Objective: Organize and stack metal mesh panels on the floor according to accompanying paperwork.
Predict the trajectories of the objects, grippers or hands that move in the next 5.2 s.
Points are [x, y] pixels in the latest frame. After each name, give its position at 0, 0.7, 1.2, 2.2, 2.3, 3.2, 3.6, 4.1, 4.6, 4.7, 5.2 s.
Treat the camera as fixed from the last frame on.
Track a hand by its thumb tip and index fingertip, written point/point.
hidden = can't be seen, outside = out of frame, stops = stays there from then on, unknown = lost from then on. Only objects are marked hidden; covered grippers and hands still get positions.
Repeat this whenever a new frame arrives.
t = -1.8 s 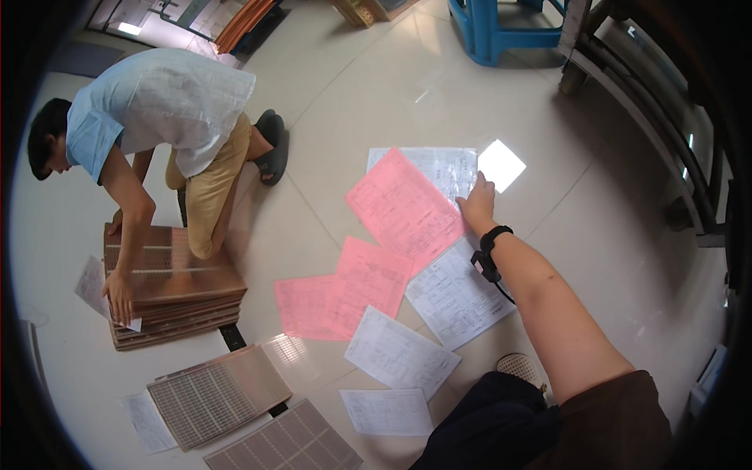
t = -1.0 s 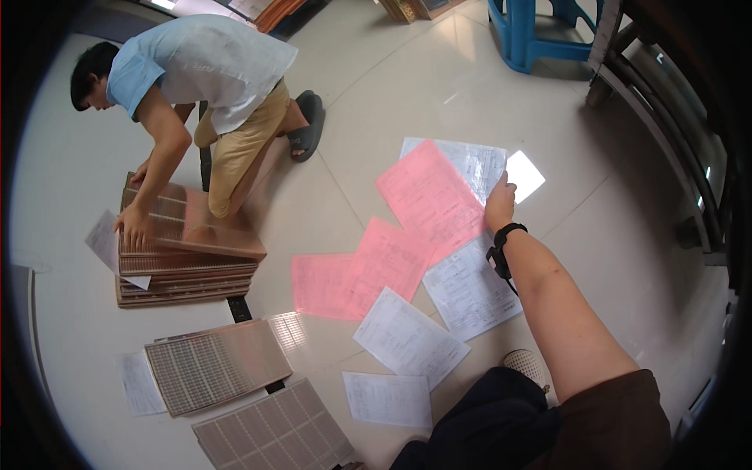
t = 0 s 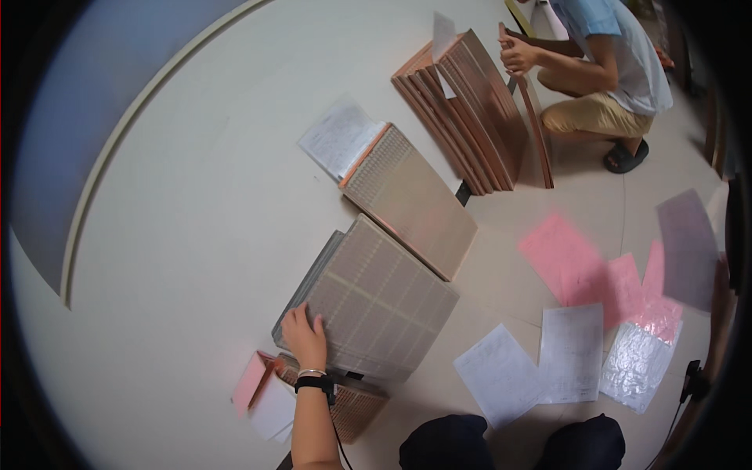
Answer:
white form in plastic sleeve: [666, 264] [512, 159] [468, 259] [333, 306] [316, 302] [333, 291] [288, 267] [281, 258] stops
gray mesh panel: [362, 317] [384, 304] [367, 326] [391, 408] [380, 329] [391, 339] [362, 325] [357, 322] [381, 322] stops
left hand: [319, 318]/[307, 305] [310, 322]/[305, 321] [309, 334]/[290, 319] [336, 358]/[322, 353] [328, 354]/[316, 349] [343, 343]/[325, 335] [264, 328]/[266, 325] [282, 374]/[271, 373] [371, 370]/[363, 374] [365, 364]/[360, 372] [326, 370]/[313, 372]

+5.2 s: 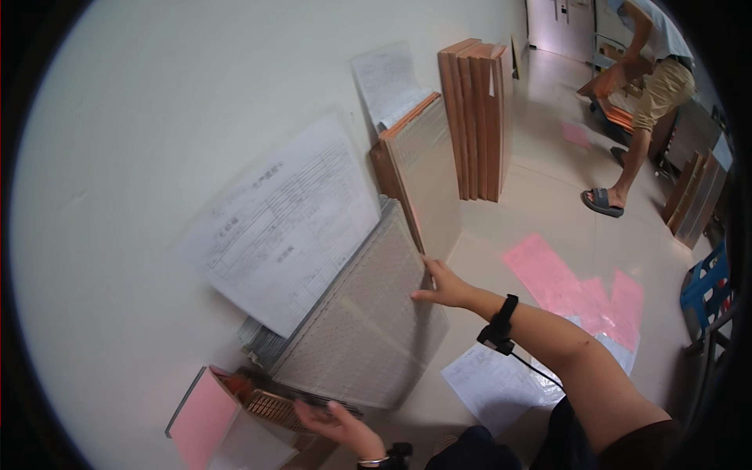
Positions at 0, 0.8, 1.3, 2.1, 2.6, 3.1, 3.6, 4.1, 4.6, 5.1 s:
white form in plastic sleeve: [288, 226] [294, 240] [341, 290] [378, 355] [427, 394] [451, 410] [464, 404] [448, 403] [411, 404] [417, 405]
stack of gray mesh panels: [358, 317] [366, 320] [408, 316] [376, 320] [421, 358] [434, 368] [450, 362] [438, 373] [376, 412] [385, 411]
gray mesh panel: [364, 329] [377, 338] hidden hidden hidden hidden hidden hidden hidden hidden
copper patterned panel: hidden hidden [318, 298] [318, 298] [318, 298] [377, 342] [377, 251] hidden [509, 275] [473, 278]
left hand: [330, 400]/[300, 401] [317, 337]/[262, 312] [372, 374]/[279, 344] [342, 394]/[324, 352] [294, 370]/[274, 348] [358, 393]/[354, 382] [302, 364]/[297, 349] unknown
right hand: [413, 298]/[422, 255] [380, 258]/[361, 189] [451, 265]/[417, 216] [409, 340]/[361, 304] [445, 345]/[417, 341] [468, 358]/[438, 357] [474, 355]/[440, 353] [461, 375]/[431, 362] [442, 366]/[416, 350] [453, 367]/[428, 349]

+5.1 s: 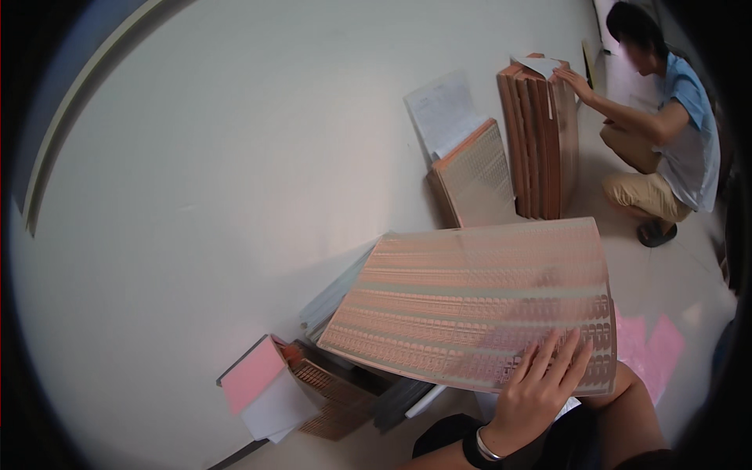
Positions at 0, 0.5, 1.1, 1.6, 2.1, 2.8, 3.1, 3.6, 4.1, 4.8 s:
white form in plastic sleeve: [425, 402] [416, 407] [442, 403] [442, 401] [445, 399] [433, 384] [426, 381] [428, 389] [411, 377] [388, 359]
stack of gray mesh panels: [399, 402] [389, 411] [418, 406] [418, 404] [421, 403] [424, 359] [408, 359] [417, 365] [397, 353] [404, 289]
copper patterned panel: [476, 305] [489, 294] [468, 305] [469, 305] [472, 306] [352, 204] [368, 275] [382, 326] [375, 324] [392, 293]
left hand: [572, 370]/[586, 339] [573, 375]/[587, 343] [573, 377]/[583, 347] [573, 378]/[583, 348] [574, 377]/[584, 348] [341, 323]/[317, 292] [224, 367]/[183, 336] [316, 364]/[311, 352] [330, 377]/[313, 375] [355, 355]/[342, 343]
right hand: [467, 377]/[448, 356] [495, 374]/[482, 350] [461, 379]/[440, 359] [462, 375]/[441, 353] [457, 369]/[436, 347] [454, 380]/[424, 354] [457, 370]/[425, 347] [451, 376]/[416, 351] [434, 366]/[395, 336] [409, 350]/[378, 317]

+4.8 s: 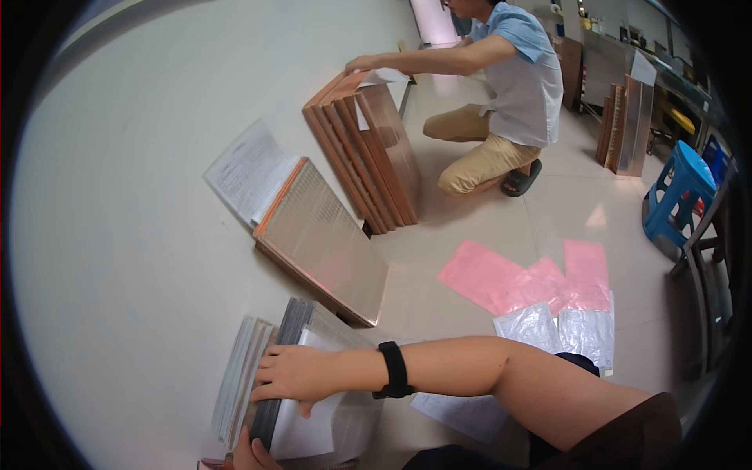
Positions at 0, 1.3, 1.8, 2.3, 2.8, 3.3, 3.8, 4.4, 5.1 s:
white form in plastic sleeve: [308, 425] [281, 373] [281, 373] [281, 373] [281, 373] [281, 373] [281, 373] [291, 395] [318, 395]
stack of gray mesh panels: [294, 352] [323, 380] [323, 380] [323, 380] [323, 380] [323, 380] [323, 380] [329, 395] [321, 399]
pink form in plastic sleeve: [586, 274] [586, 274] [586, 274] [588, 269] [605, 246] [567, 229] [508, 251] [502, 261] [359, 177]
right hand: [307, 414]/[259, 397] [675, 181]/[670, 174] [596, 307]/[608, 310] [591, 315]/[605, 313] [632, 268]/[628, 267] [605, 198]/[598, 205] [543, 191]/[537, 202] [533, 195]/[534, 209] [521, 90]/[503, 73]

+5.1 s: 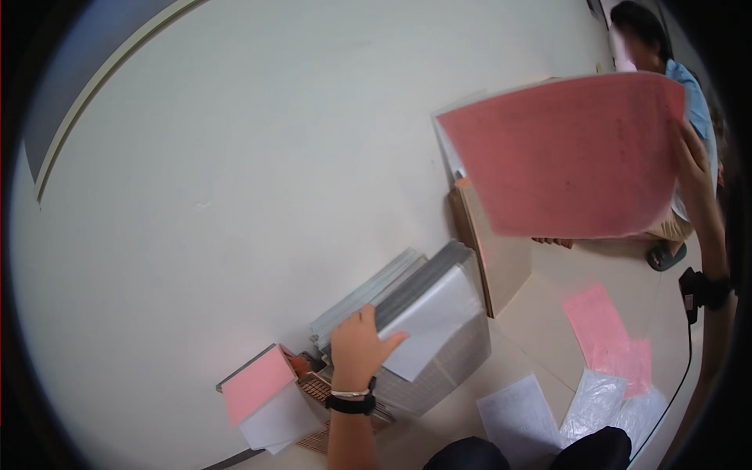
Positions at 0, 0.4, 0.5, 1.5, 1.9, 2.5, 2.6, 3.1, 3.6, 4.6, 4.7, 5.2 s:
white form in plastic sleeve: [432, 323] [453, 319] [449, 323] [426, 286] [436, 285] stops
stack of gray mesh panels: [423, 335] [436, 312] [441, 313] [432, 322] [412, 329] stops
pink form in plastic sleeve: [564, 159] [414, 180] [394, 225] [366, 227] stops
white form in plastic sleeve: [593, 405] [593, 405] [593, 405] [593, 405] [593, 405] [597, 399] [598, 396] [632, 426] [639, 420] [632, 363] [632, 364] [642, 378]
white form in plastic sleeve: [640, 417] [640, 417] [640, 417] [640, 417] [640, 417] [640, 417] [640, 417] [640, 417] [653, 416] [646, 364] [649, 366] [651, 377]
white form in plastic sleeve: [517, 419] [517, 419] [517, 419] [517, 419] [517, 419] [519, 414] [517, 416] [504, 420] [482, 429] [520, 391] [514, 392] [495, 413]
left hand: [412, 333]/[380, 314] [417, 329]/[385, 312] [419, 332]/[386, 316] [391, 297]/[379, 277] [497, 348]/[504, 339] [517, 432]/[542, 421] [514, 431]/[539, 417] [522, 426]/[538, 418] [517, 426]/[516, 426] [519, 368]/[519, 361] [508, 371]/[508, 365] [491, 390]/[489, 385]
right hand: [684, 134]/[676, 118] [461, 113]/[444, 107] [413, 151]/[401, 148] [577, 259]/[561, 240] [635, 436]/[638, 434] [597, 425]/[607, 423] [600, 424]/[604, 425] [617, 454]/[635, 457] [627, 449]/[632, 451] [621, 389]/[621, 393] [619, 393]/[622, 399] [637, 408]/[637, 408]

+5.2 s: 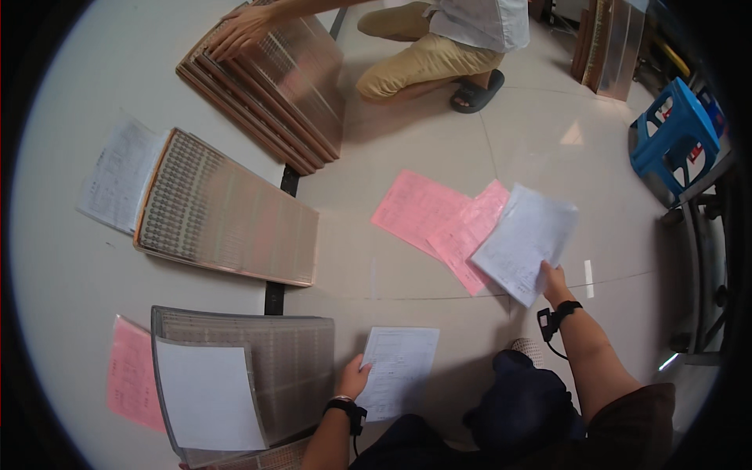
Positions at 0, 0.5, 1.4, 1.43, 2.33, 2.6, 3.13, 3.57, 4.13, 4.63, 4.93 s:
pink form in plastic sleeve: [470, 235] [470, 235] [492, 234] [493, 233] [339, 355] [287, 437] outside outside outside outside outside
white form in plastic sleeve: [524, 243] [572, 283] [577, 269] [577, 269] [577, 269] [577, 269] [577, 269] [577, 269] hidden hidden hidden
white form in plastic sleeve: [536, 235] [582, 277] [584, 266] [584, 266] [584, 266] hidden hidden hidden hidden hidden hidden
white form in plastic sleeve: [397, 371] [403, 373] [420, 370] [421, 370] [413, 378] stops
left hand: [370, 364]/[366, 358] [373, 364]/[370, 359] [374, 371]/[377, 364] [374, 371]/[377, 365] [399, 333]/[391, 312] [355, 369]/[357, 368] [350, 429]/[349, 420] [290, 465]/[281, 458] outside outside outside
right hand: [542, 262]/[543, 258] [573, 309]/[579, 311] [487, 282]/[483, 274] [486, 283]/[483, 276] [414, 321]/[406, 314] [396, 330]/[371, 281] [361, 388]/[339, 358] [327, 411]/[319, 411] outside outside outside

